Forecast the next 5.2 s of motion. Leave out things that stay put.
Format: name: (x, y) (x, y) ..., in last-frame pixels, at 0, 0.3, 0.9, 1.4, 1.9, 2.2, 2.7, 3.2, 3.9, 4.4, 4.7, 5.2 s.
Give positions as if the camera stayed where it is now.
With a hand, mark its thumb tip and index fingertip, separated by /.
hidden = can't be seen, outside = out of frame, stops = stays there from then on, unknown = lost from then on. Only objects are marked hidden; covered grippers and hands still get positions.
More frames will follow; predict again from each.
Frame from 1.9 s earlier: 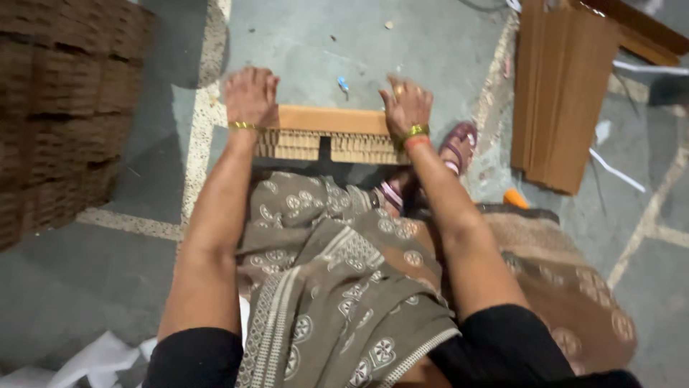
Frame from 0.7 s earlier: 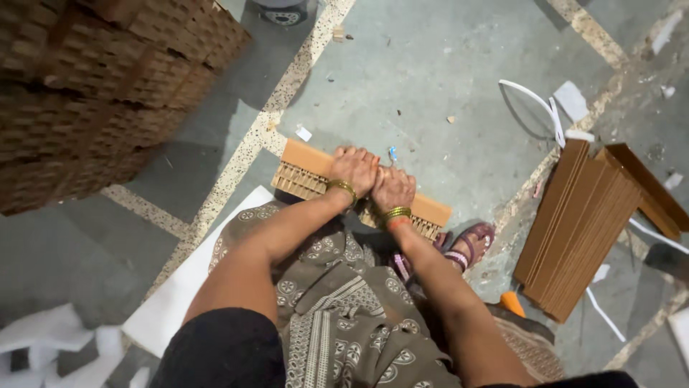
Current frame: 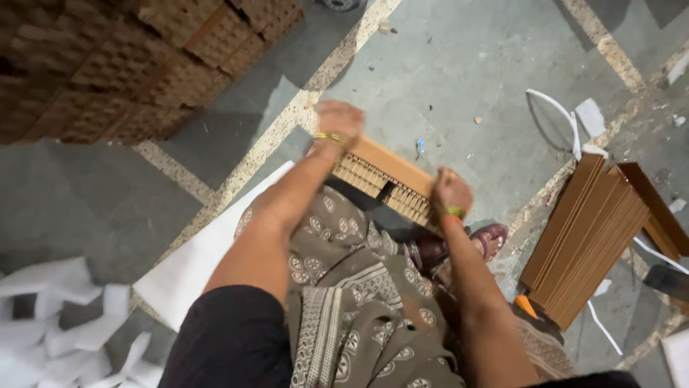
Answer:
honeycomb cardboard block with brown edging: (388, 183) (377, 181) (382, 181) (379, 173) (384, 176) (363, 175) (354, 180) (359, 176) (359, 176) (359, 178) (363, 174) (357, 179)
left hand: (357, 116)/(352, 124) (330, 108)/(325, 115) (343, 115)/(338, 116) (404, 151)/(394, 154) (403, 148)/(394, 149) (320, 107)/(319, 111) (307, 112)/(305, 119) (387, 152)/(376, 150) (374, 144)/(364, 141) (317, 97)/(314, 105) (322, 95)/(312, 101) (307, 98)/(300, 121)
right hand: (441, 169)/(440, 174) (446, 177)/(441, 180) (447, 175)/(441, 180) (408, 151)/(411, 162) (411, 154)/(413, 165) (436, 174)/(433, 181) (427, 180)/(425, 184) (391, 157)/(393, 160) (410, 165)/(406, 175) (444, 177)/(444, 175) (443, 179)/(450, 178) (451, 185)/(432, 191)

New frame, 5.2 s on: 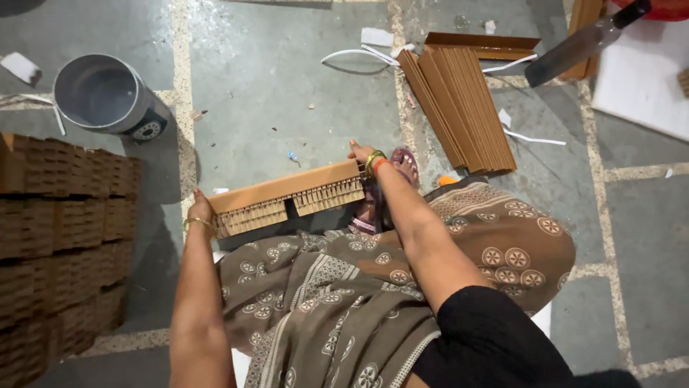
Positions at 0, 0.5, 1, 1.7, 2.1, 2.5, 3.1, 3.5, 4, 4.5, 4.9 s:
honeycomb cardboard block with brown edging: (286, 197) (271, 155) (272, 161) (280, 162) (268, 156) (251, 154) stops
brown L-shaped cardboard edge strip: (481, 45) (481, 45) (481, 45) (481, 45) (481, 45) (481, 45) (470, 30) (460, 26) outside (404, 52) (366, 52)
left hand: (190, 179)/(207, 200) (158, 172)/(189, 167) (176, 166)/(186, 169) (200, 171)/(197, 170) (258, 144)/(258, 133) (389, 60)/(391, 34) (450, 41)/(461, 17) (448, 33)/(458, 10) (448, 7)/outside (374, 87)/(376, 41) (335, 109)/(320, 60)
right hand: (345, 135)/(343, 153) (368, 111)/(354, 121) (356, 129)/(353, 133) (421, 109)/(424, 101) (542, 115)/(547, 106) (540, 154)/(561, 145) (532, 195)/(546, 193) (535, 190)/(550, 188) (534, 196)/(549, 194) (538, 221)/(539, 225) (575, 131)/(577, 123)

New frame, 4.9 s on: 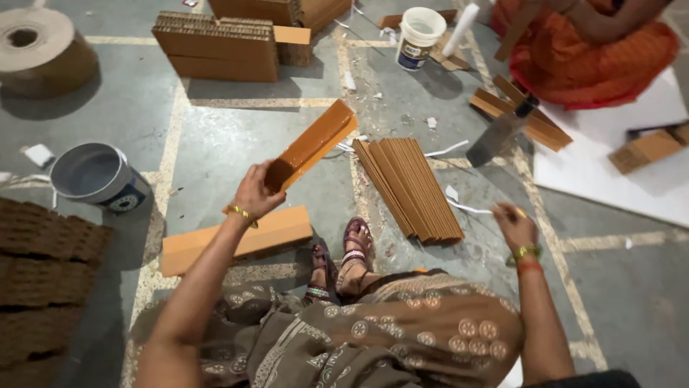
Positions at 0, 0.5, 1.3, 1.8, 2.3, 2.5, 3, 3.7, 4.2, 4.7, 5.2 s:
brown L-shaped cardboard edge strip: (301, 153) (365, 189) (366, 186) (367, 197) (368, 203) (370, 196) (325, 205) (317, 193) (273, 205) (275, 199) (257, 195)
left hand: (283, 194)/(273, 160) (324, 224)/(333, 192) (341, 236)/(340, 205) (341, 235)/(342, 216) (342, 234)/(337, 224) (343, 231)/(339, 217) (322, 217)/(321, 195) (275, 186)/(256, 149) (220, 185)/(255, 176) (221, 200)/(268, 167) (239, 214)/(253, 166)
right hand: (495, 211)/(498, 205) (391, 185)/(390, 161) (359, 192)/(366, 166) (359, 192)/(364, 176) (359, 193)/(362, 186) (362, 194)/(366, 181) (330, 223)/(345, 180) (332, 232)/(346, 204) (303, 241)/(315, 215) (290, 243)/(299, 211) (264, 240)/(280, 188)

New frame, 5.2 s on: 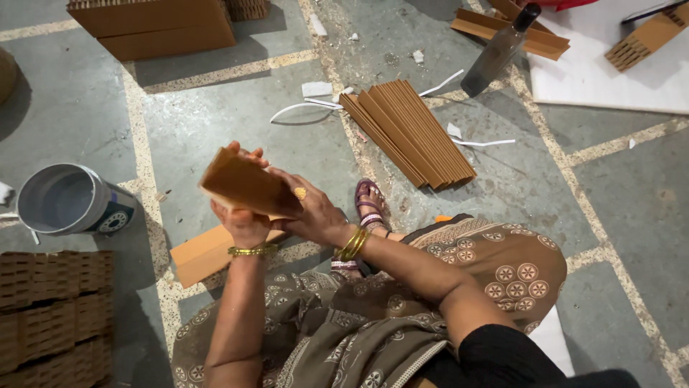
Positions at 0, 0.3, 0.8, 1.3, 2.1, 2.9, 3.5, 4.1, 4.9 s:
brown L-shaped cardboard edge strip: (258, 189) (263, 183) (263, 180) (271, 185) (243, 184) (254, 156) (218, 134) (218, 135) (241, 97)
left hand: (245, 216)/(239, 153) (284, 207)/(254, 148) (281, 202)/(250, 144) (284, 207)/(259, 152) (235, 197)/(205, 153) (287, 180)/(281, 166) (288, 187)/(247, 140) (285, 174)/(270, 161) (303, 174)/(292, 161)
right hand: (272, 231)/(274, 169) (279, 226)/(274, 168) (283, 230)/(275, 169) (288, 220)/(283, 167) (291, 217)/(277, 176) (292, 201)/(292, 177) (293, 206)/(291, 167) (299, 209)/(292, 169) (306, 197)/(301, 180)

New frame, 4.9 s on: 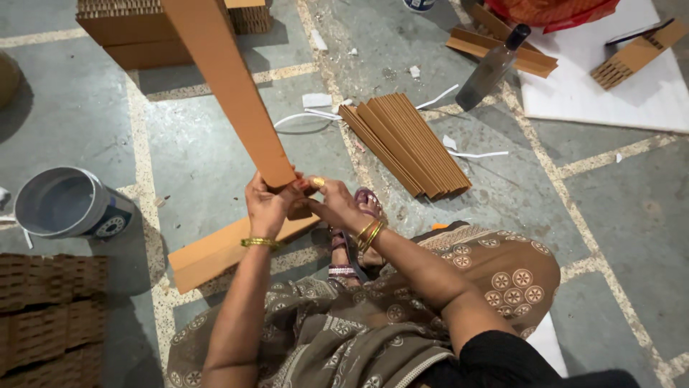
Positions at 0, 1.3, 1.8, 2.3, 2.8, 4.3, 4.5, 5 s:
brown L-shaped cardboard edge strip: (242, 106) (245, 113) (223, 146) (260, 168) (273, 186) (272, 191) (266, 183) (256, 168)
left hand: (301, 180)/(290, 168) (305, 189)/(302, 179) (282, 188)/(255, 147) (286, 183)/(287, 178) (288, 192)/(266, 161) (284, 189)/(268, 176) (286, 193)/(265, 164) (285, 189)/(269, 163)
right hand: (303, 204)/(298, 187) (299, 185)/(297, 142) (293, 198)/(293, 179) (285, 196)/(281, 155) (287, 196)/(289, 180) (288, 200)/(284, 177) (291, 198)/(292, 185) (293, 191)/(296, 179)

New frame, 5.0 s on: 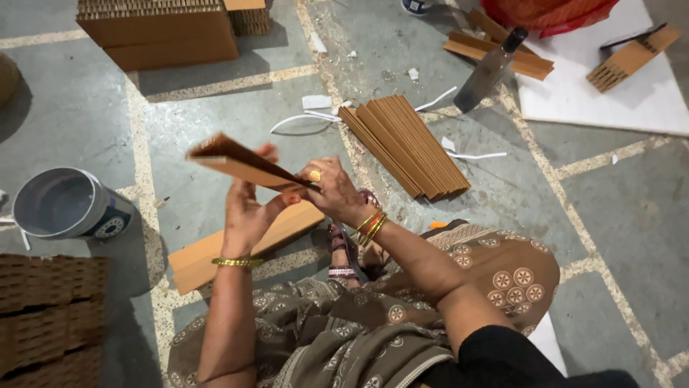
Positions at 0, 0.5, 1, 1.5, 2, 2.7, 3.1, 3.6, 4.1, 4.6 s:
brown L-shaped cardboard edge strip: (258, 170) (243, 168) (225, 160) (208, 158) (199, 152) (191, 133) (175, 138) (204, 166) (220, 175) (230, 186)
left hand: (288, 191)/(273, 165) (296, 193)/(289, 173) (295, 189)/(290, 174) (293, 184)/(291, 174) (288, 181)/(281, 166) (275, 172)/(266, 148) (261, 172)/(250, 158) (140, 171)/(136, 145) (101, 186)/(125, 161) (87, 197)/(119, 168)
right hand: (295, 193)/(299, 181) (297, 197)/(299, 184) (299, 191)/(300, 177) (301, 191)/(299, 178) (300, 198)/(300, 175) (311, 194)/(312, 181) (306, 200)/(308, 182) (316, 194)/(318, 172) (323, 201)/(321, 177) (338, 170)/(329, 176)

